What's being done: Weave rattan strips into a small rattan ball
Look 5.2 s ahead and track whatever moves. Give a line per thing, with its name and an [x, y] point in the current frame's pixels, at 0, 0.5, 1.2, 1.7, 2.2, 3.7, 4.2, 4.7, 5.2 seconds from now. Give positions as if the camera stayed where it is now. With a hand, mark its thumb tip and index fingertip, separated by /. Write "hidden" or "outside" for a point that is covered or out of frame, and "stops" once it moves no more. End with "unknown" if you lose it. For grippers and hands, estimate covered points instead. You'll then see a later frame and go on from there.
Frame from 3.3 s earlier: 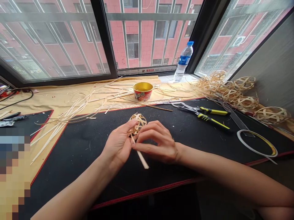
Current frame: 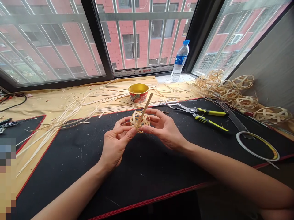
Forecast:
small woven rattan ball with a loose strip end: [140, 121] [140, 122] [143, 123] [141, 124] [142, 120] [143, 122] [141, 127] [141, 130] [142, 131]
left hand: [139, 129]/[140, 127] [141, 131]/[142, 129] [133, 126]/[137, 128] [139, 131]/[141, 130] [142, 140]/[147, 135] [137, 134]/[139, 131] [142, 136]/[145, 134] stops
right hand: [142, 129]/[143, 113] [141, 133]/[140, 111] [145, 116]/[139, 117] [143, 121]/[139, 113] [149, 117]/[142, 110] [147, 115]/[141, 115] [142, 123]/[138, 120] [140, 123]/[136, 126] [141, 124]/[138, 128]

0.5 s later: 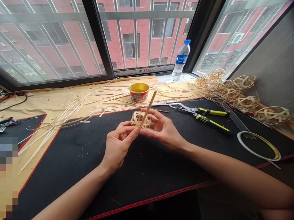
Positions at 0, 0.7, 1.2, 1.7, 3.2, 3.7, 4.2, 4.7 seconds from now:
small woven rattan ball with a loose strip end: [142, 121] [144, 122] [142, 123] [144, 119] [144, 121] [142, 126] [142, 129] [143, 130]
left hand: [142, 130]/[143, 128] [134, 125]/[138, 127] [140, 130]/[142, 129] [144, 139]/[149, 134] [138, 133]/[141, 130] [144, 135]/[146, 133] stops
right hand: [142, 132]/[141, 110] [146, 115]/[140, 116] [144, 120]/[140, 112] [150, 116]/[143, 110] [149, 114]/[142, 115] [143, 122]/[139, 119] [141, 122]/[137, 125] [142, 123]/[139, 127]

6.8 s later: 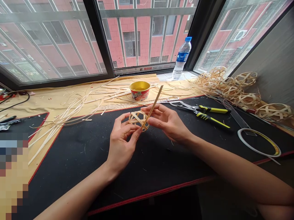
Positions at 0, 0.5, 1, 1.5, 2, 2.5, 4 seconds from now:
small woven rattan ball with a loose strip end: [139, 122] [144, 124] [143, 123] [142, 122] [141, 119] [140, 119] [144, 124]
left hand: [143, 129]/[143, 130] [146, 133]/[147, 132] [146, 132]/[146, 131] [145, 131]/[146, 129] [141, 129]/[143, 127] [140, 129]/[142, 127] [147, 134]/[147, 132]
right hand: [148, 121]/[147, 111] [152, 111]/[152, 112] [152, 112]/[153, 111] [154, 109]/[156, 107] [157, 108]/[158, 112] [162, 106]/[161, 110] [157, 106]/[157, 107]

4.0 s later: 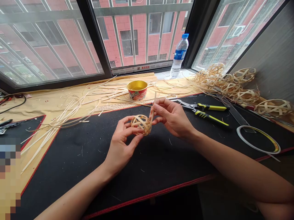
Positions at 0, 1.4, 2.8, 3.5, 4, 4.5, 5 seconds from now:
right hand: [153, 106]/[154, 107] [150, 108]/[151, 113] [151, 109]/[154, 109] [144, 120]/[147, 116] [144, 119]/[146, 115] [146, 116]/[146, 113] [148, 112]/[147, 113]

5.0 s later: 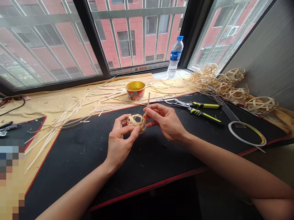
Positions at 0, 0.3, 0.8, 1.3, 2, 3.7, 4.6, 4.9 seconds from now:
small woven rattan ball with a loose strip end: [136, 124] [134, 123] [135, 123] [137, 123] [116, 78] [124, 88] [138, 105] [140, 106]
left hand: [141, 128]/[143, 128] [140, 127]/[141, 127] [140, 130]/[142, 130] [141, 131]/[143, 132] [127, 88]/[129, 89] unknown
right hand: [146, 110]/[145, 112] [153, 116]/[151, 123] [152, 135]/[152, 131] [152, 141]/[150, 139] [146, 80]/[146, 83] [130, 68]/[130, 67] [138, 100]/[136, 103] [138, 101]/[138, 104]

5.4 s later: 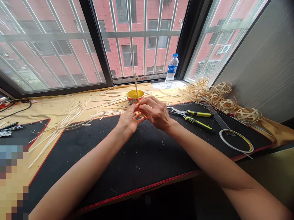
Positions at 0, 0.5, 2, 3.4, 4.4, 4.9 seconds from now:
small woven rattan ball with a loose strip end: [139, 113] [136, 105] [138, 117] [129, 104] stops
left hand: [141, 105]/[138, 105] [143, 104]/[140, 107] [141, 117]/[141, 119] [133, 110]/[134, 110] [134, 112]/[136, 112] [135, 112]/[136, 113]
right hand: [139, 109]/[138, 110] [148, 95]/[150, 92] [146, 99]/[148, 100] [139, 110]/[138, 109] [135, 114]/[137, 116] [134, 114]/[135, 117]

